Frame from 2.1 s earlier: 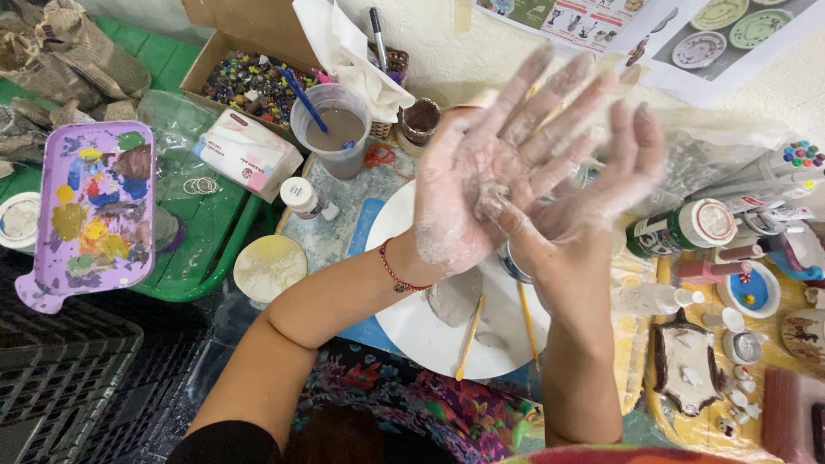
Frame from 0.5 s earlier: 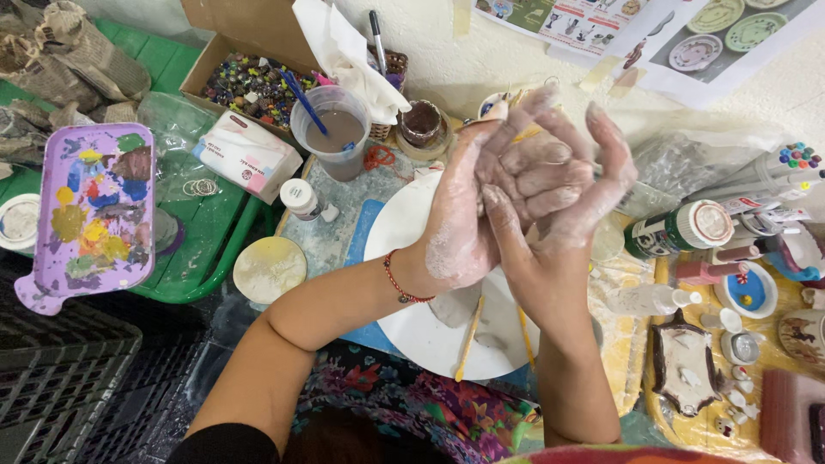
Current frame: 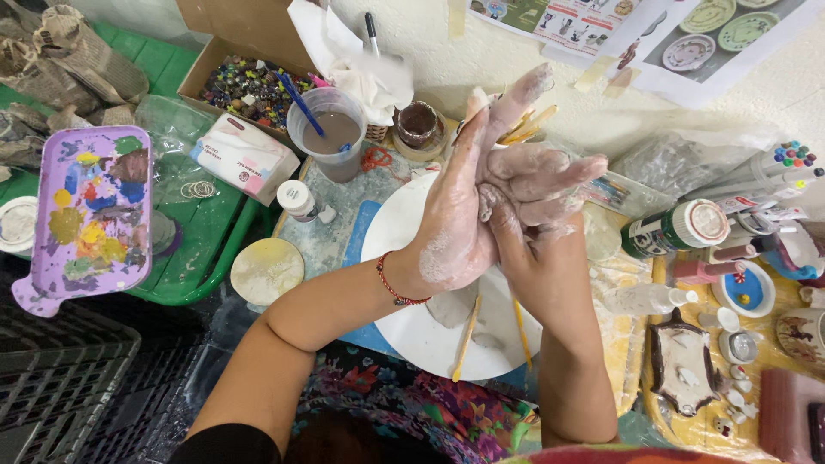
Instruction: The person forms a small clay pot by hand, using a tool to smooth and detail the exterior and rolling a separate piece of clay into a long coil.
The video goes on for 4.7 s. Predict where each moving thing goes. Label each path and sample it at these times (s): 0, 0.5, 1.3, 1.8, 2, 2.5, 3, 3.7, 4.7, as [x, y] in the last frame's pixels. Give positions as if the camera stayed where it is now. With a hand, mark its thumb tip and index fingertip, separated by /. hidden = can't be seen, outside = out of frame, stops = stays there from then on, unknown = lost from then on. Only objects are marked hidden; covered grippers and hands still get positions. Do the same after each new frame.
small piece of gray clay: [489, 200] [488, 197] [488, 192] [490, 193] [491, 183] [496, 198] [489, 203] [486, 215] [478, 188]
left hand: [463, 112]/[532, 78] [476, 97]/[530, 74] [451, 85]/[555, 85] [472, 80]/[547, 62] [462, 81]/[554, 55] [470, 105]/[585, 97] [427, 107]/[542, 82] [426, 105]/[575, 75] [454, 94]/[522, 65]
right hand: [499, 207]/[493, 184] [500, 188]/[538, 156] [488, 204]/[482, 169] [491, 205]/[492, 170] [526, 203]/[614, 151] [512, 198]/[512, 164] [487, 212]/[486, 185] [516, 213]/[491, 175] [480, 197]/[590, 165]

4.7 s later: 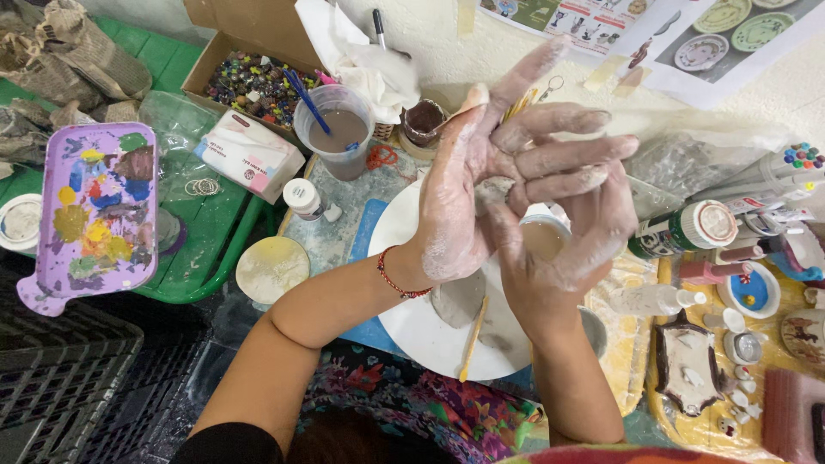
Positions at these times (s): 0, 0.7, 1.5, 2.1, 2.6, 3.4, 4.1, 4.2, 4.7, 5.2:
small piece of gray clay: [494, 191] [492, 204] [490, 222] [496, 225] [500, 220] [492, 211] [457, 206] [444, 205] [461, 226] [446, 220]
left hand: [472, 95]/[541, 66] [480, 104]/[558, 71] [469, 123]/[576, 110] [498, 126]/[606, 134] [497, 128]/[602, 148] [465, 83]/[580, 34] [392, 74]/outside [383, 56]/outside [390, 97]/[539, 40] [374, 73]/outside
right hand: [494, 200]/[609, 169] [529, 224]/[678, 161] [499, 234]/[501, 198] [510, 260]/[477, 153] [525, 246]/[495, 165] [508, 208]/[551, 166] [446, 226]/[463, 194] [444, 229]/[452, 203] [450, 237]/[583, 154] [440, 236]/[461, 216]

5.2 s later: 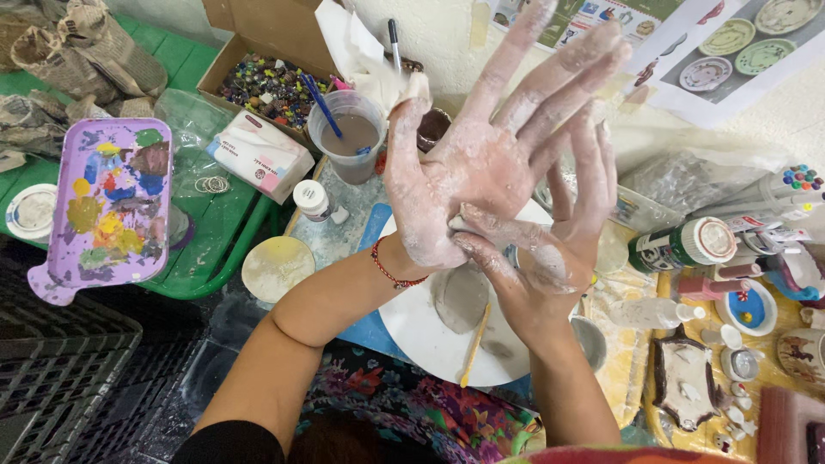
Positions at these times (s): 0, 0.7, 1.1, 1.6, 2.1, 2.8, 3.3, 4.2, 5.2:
small piece of gray clay: [462, 224] [509, 238] [467, 209] [506, 196] hidden hidden hidden hidden hidden
left hand: [400, 81]/[544, 7] [510, 136]/[606, 108] [440, 78]/[543, 26] [497, 104]/[564, 69] [531, 180]/[572, 98] [428, 113]/[544, 28] [472, 161]/[540, 48] [456, 174]/[559, 75] [468, 136]/[565, 102]
right hand: [453, 240]/[475, 222] [520, 196]/[584, 177] [450, 273]/[457, 215] [561, 208]/[569, 149] [627, 208]/[596, 178] [462, 211]/[535, 141] [451, 281]/[540, 161] [593, 237]/[670, 88] [546, 141]/[668, 18]

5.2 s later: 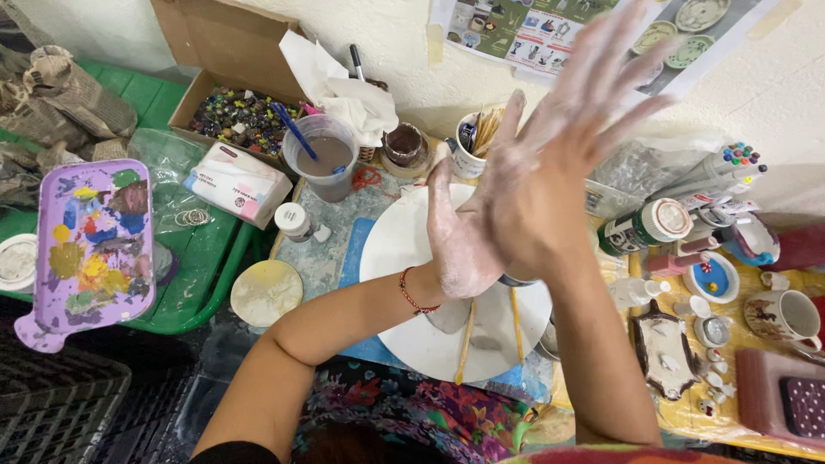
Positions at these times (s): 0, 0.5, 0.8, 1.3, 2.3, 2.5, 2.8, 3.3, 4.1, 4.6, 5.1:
small piece of gray clay: hidden hidden hidden [492, 197] [522, 212] [529, 215] [539, 220] [473, 203] hidden hidden hidden
left hand: [432, 149]/[515, 110] [443, 156]/[521, 121] [455, 156]/[541, 139] [429, 129]/[510, 83] [544, 257]/[564, 237] [537, 263]/[554, 235] [467, 136]/[566, 116] [420, 118]/[496, 68] [431, 109]/[533, 97] [421, 106]/[521, 93] [444, 108]/[548, 98]
right hand: [502, 147]/[587, 36] [509, 140]/[586, 61] [525, 120]/[612, 41] [488, 210]/[508, 182] [530, 248]/[555, 211] [519, 238]/[567, 192] [506, 226]/[533, 191] [431, 281]/[491, 166] [434, 330]/[477, 201] [435, 377]/[483, 229] [437, 363]/[473, 211]

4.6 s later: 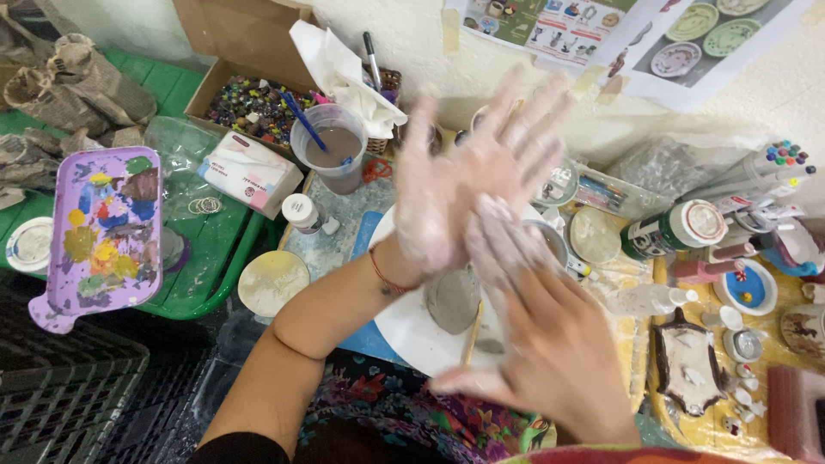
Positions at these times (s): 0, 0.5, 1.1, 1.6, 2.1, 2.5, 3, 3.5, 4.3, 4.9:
small piece of gray clay: hidden hidden hidden hidden [496, 190] [466, 206] [451, 214] [458, 217] [468, 221] [484, 225]
left hand: [425, 96]/[535, 84] [449, 99]/[564, 90] [442, 101]/[557, 86] [411, 95]/[515, 54] [395, 93]/[482, 25] [411, 102]/[506, 54] [388, 115]/[468, 31] [372, 190]/[446, 64] [405, 117]/[500, 40] [452, 111]/[550, 74]
right hand: [427, 383]/[484, 229] [430, 369]/[475, 210] [424, 398]/[479, 226] [445, 403]/[508, 219] [471, 248]/[507, 189] [477, 231]/[474, 184] [424, 412]/[470, 234] [422, 375]/[490, 197] [416, 398]/[482, 239] [402, 365]/[501, 238]

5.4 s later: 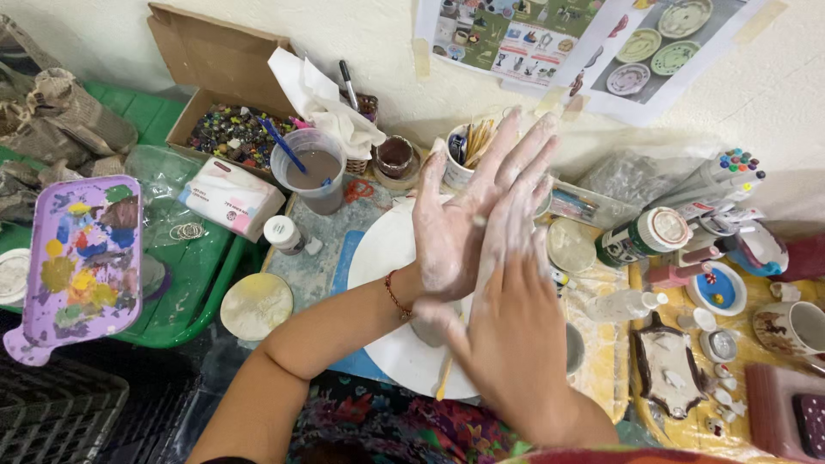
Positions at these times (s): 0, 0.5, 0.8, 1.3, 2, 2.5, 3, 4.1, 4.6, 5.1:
small piece of gray clay: [480, 220] [461, 221] [449, 221] [489, 218] [558, 287] [466, 331] [460, 324] [448, 335] stops
left hand: [432, 142]/[521, 103] [430, 135]/[512, 98] [430, 135]/[506, 95] [449, 149]/[529, 126] [438, 184]/[479, 143] [388, 288]/[395, 259] [400, 311]/[405, 283] [436, 325]/[465, 301] [447, 321]/[458, 306] [448, 310]/[461, 296]
right hand: [414, 306]/[506, 209] [409, 336]/[484, 221] [399, 351]/[467, 231] [490, 239]/[520, 155] [557, 309]/[588, 291] [465, 349]/[476, 335] [457, 337]/[469, 330] [457, 378]/[472, 355] [449, 368]/[464, 354] [449, 365]/[466, 344]

